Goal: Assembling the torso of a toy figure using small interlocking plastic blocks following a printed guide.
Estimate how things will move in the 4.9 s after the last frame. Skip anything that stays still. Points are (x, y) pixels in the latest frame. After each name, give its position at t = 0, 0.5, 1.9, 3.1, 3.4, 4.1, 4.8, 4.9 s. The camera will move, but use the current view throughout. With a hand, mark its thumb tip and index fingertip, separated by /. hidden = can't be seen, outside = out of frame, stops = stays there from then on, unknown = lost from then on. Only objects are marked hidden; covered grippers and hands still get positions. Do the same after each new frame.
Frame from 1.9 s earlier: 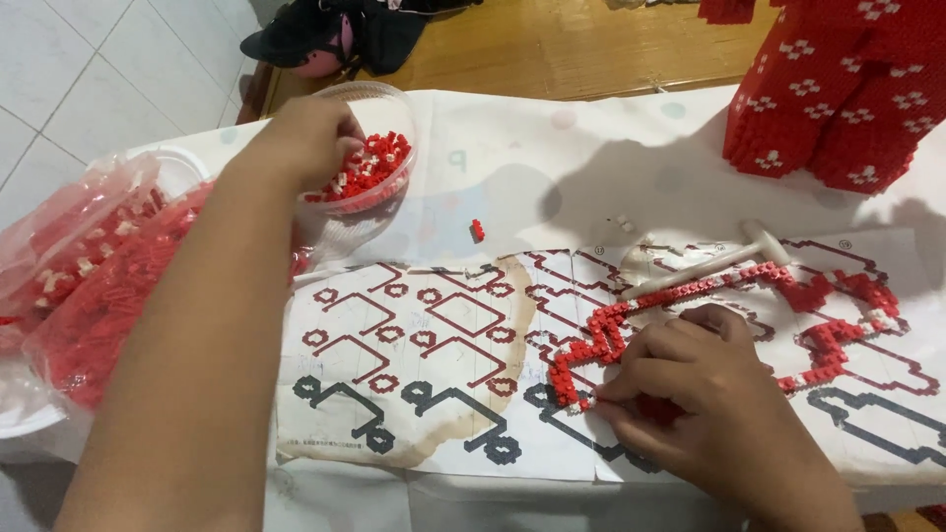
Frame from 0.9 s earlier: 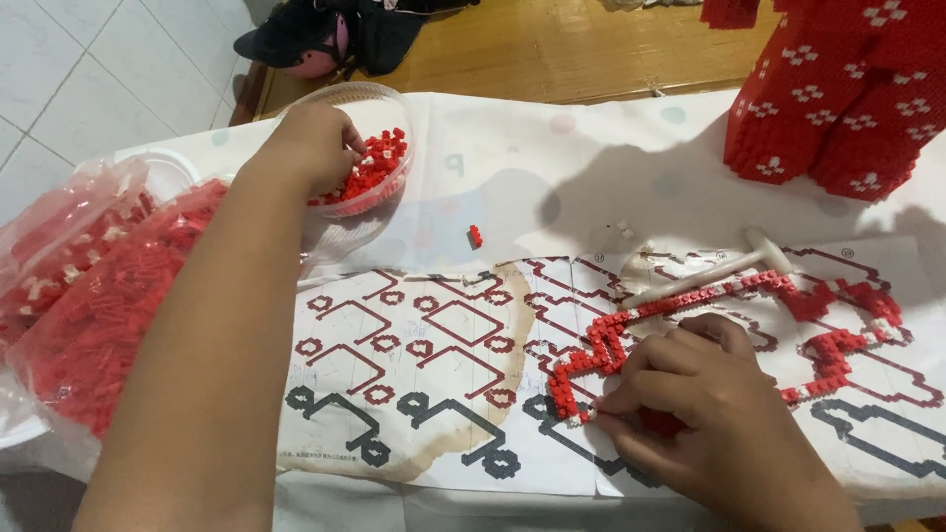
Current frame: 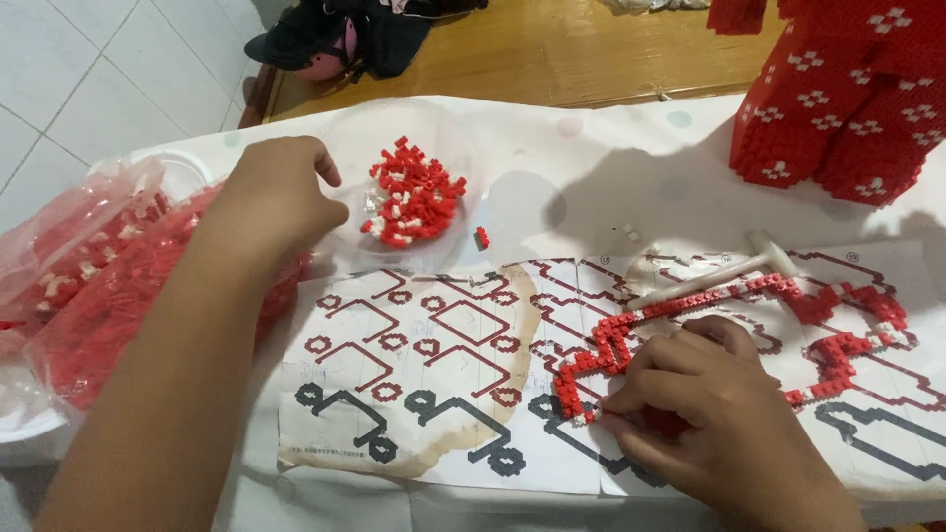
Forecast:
clear plastic bowl of red and white blocks: (399, 188) (446, 271) (369, 206) (375, 194) stops
left hand: (330, 213)/(337, 192) (338, 316)/(370, 273) (293, 266)/(311, 229) (563, 421)/(561, 401) (558, 419)/(561, 391) (557, 417)/(557, 393) (553, 412)/(558, 383) (552, 413)/(557, 383)
right hand: (602, 428)/(617, 422) (616, 407)/(629, 404) (648, 394)/(671, 410) (582, 389)/(593, 390) (579, 399)/(584, 395) (571, 408)/(576, 401) (567, 409)/(581, 417) (568, 405)/(579, 413)

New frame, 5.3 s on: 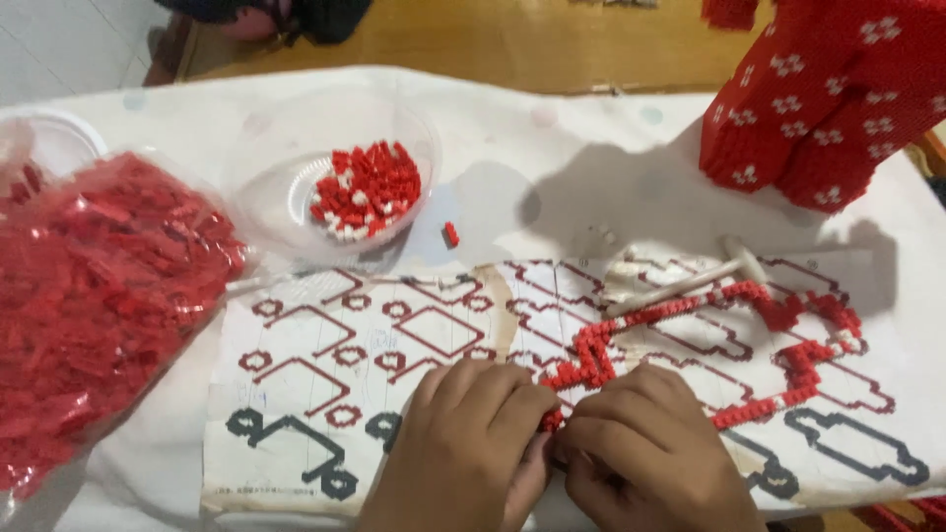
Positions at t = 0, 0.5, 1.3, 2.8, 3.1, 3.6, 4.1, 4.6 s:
red and white block outline (torso layer): (702, 356) (703, 356) (702, 363) (690, 365) (677, 358) (656, 360) (668, 362) (674, 361)
tiny white block: hidden hidden hidden (610, 434) (575, 442) (576, 448) (605, 466) (599, 466)
left hand: (541, 437)/(547, 403) (539, 430)/(522, 336) (495, 233)/(476, 147) (529, 436)/(539, 420) (545, 434)/(547, 423) (535, 424)/(545, 427) (531, 430)/(551, 424) (542, 432)/(559, 435)
right hand: (562, 433)/(567, 438) (556, 437)/(568, 433) (563, 435)/(566, 438) (619, 458)/(653, 483) (572, 454)/(581, 455) (571, 470)/(570, 462) (602, 480)/(602, 458) (602, 493)/(593, 465)

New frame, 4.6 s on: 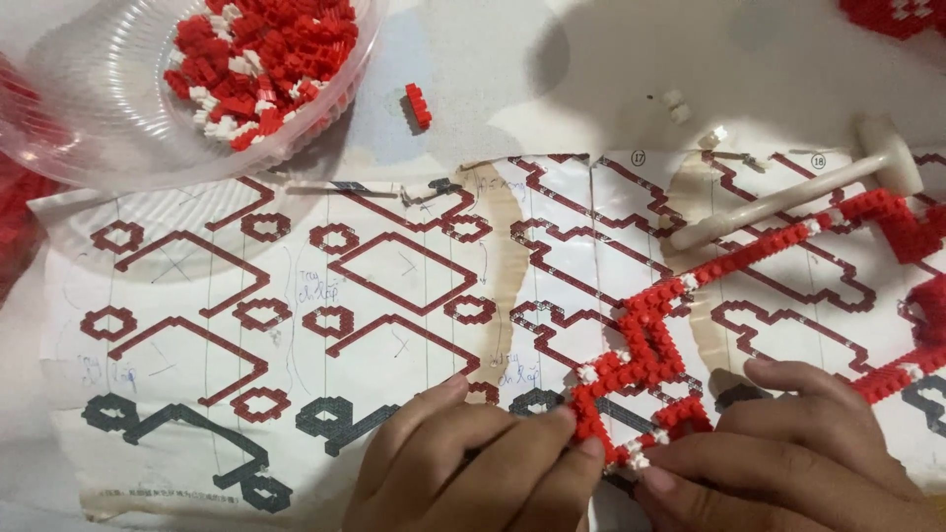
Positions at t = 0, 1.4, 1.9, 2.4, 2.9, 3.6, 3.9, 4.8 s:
tiny white block: (639, 463) (622, 460) (622, 455) (639, 454) (626, 450) (620, 452) hidden hidden
left hand: (567, 444)/(595, 447) (592, 452)/(599, 465) (593, 448)/(590, 473) (574, 440)/(605, 457) (561, 455)/(598, 444) (564, 440)/(596, 449) (558, 448)/(594, 452) (582, 433)/(594, 459)
right hand: (640, 496)/(633, 467) (625, 505)/(608, 484) (631, 480)/(658, 478) (654, 458)/(667, 450) (674, 462)/(643, 433) (694, 438)/(657, 431) (668, 455)/(625, 450) (617, 466)/(616, 485)

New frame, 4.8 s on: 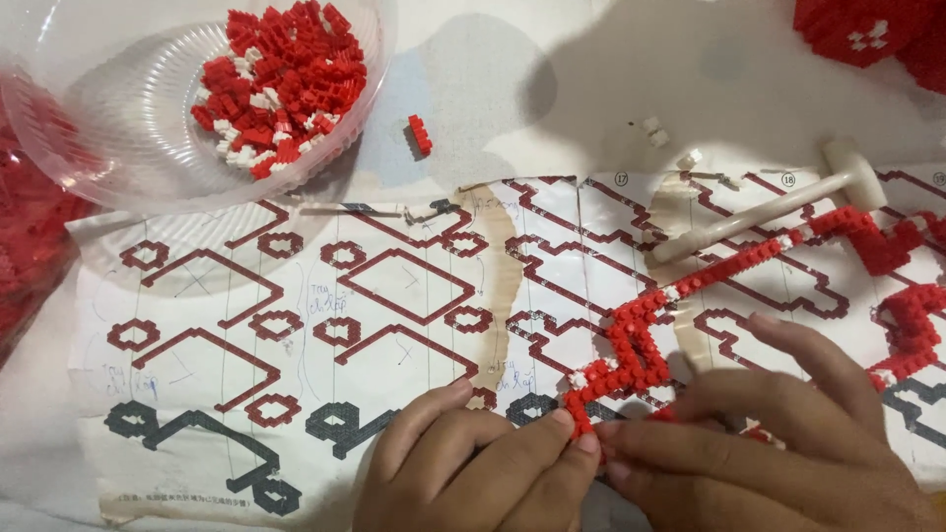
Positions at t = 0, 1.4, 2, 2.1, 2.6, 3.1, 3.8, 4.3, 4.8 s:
red and white block outline (torso layer): (772, 331) (775, 328) (775, 328) (775, 328) (796, 334) (777, 328) (789, 352) (801, 344) (811, 341)
left hand: (575, 433)/(586, 456) (133, 176)/(145, 142) (315, 64)/(307, 43) (479, 113)/(480, 93) (654, 300)/(638, 264) (623, 293)/(621, 286) (462, 97)/(492, 71) (464, 163)/(468, 147) (151, 56)/(165, 17)
right hand: (608, 463)/(607, 481) (604, 442)/(599, 439) (611, 458)/(602, 445) (615, 459)/(606, 450) (706, 458)/(729, 449) (856, 390)/(844, 400) (646, 505)/(732, 432) (672, 443)/(725, 466) (656, 446)/(708, 461)

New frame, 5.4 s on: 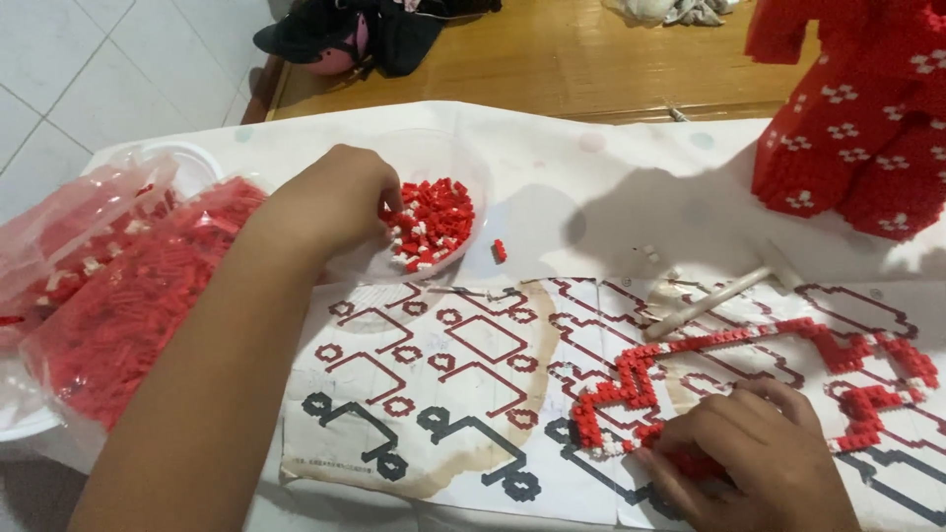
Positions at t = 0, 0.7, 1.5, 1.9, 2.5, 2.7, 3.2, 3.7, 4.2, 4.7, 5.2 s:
clear plastic bowl of red and white blocks: (406, 204) (406, 204) (565, 460) outside (596, 531) outside outside outside outside outside outside
tiny red block: hidden hidden hidden hidden hidden hidden hidden hidden (524, 308) (543, 300) (543, 300)
left hand: (368, 230)/(395, 217) (372, 175)/(365, 141) (407, 432)/(425, 364) outside/(440, 467) outside outside outside outside (521, 322)/(516, 312) outside outside
right hand: (638, 450)/(666, 452) (639, 448)/(667, 454) outside outside/(738, 464) (728, 524)/(681, 461) (715, 531)/(676, 465) outside/(672, 463) outside/(675, 465) outside/(684, 469) stops

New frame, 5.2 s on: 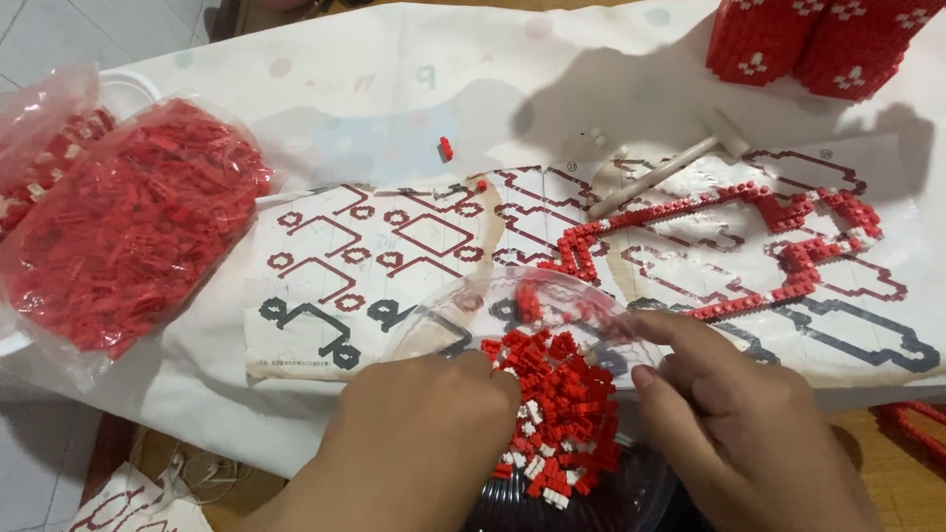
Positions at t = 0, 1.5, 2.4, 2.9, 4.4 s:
clear plastic bowl of red and white blocks: (532, 405) (515, 419) (314, 156) stops
red and white block outline (torso layer): (704, 256) (704, 256) (704, 256) (687, 254) (662, 247)
left hand: (453, 426)/(475, 428) (396, 365)/(426, 287) (202, 179)/(188, 162) (489, 238)/(491, 204) (528, 391)/(564, 330)
right hand: (648, 383)/(622, 330) (635, 379)/(601, 331) (657, 311)/(646, 285) (595, 322)/(601, 309) (583, 336)/(565, 345)

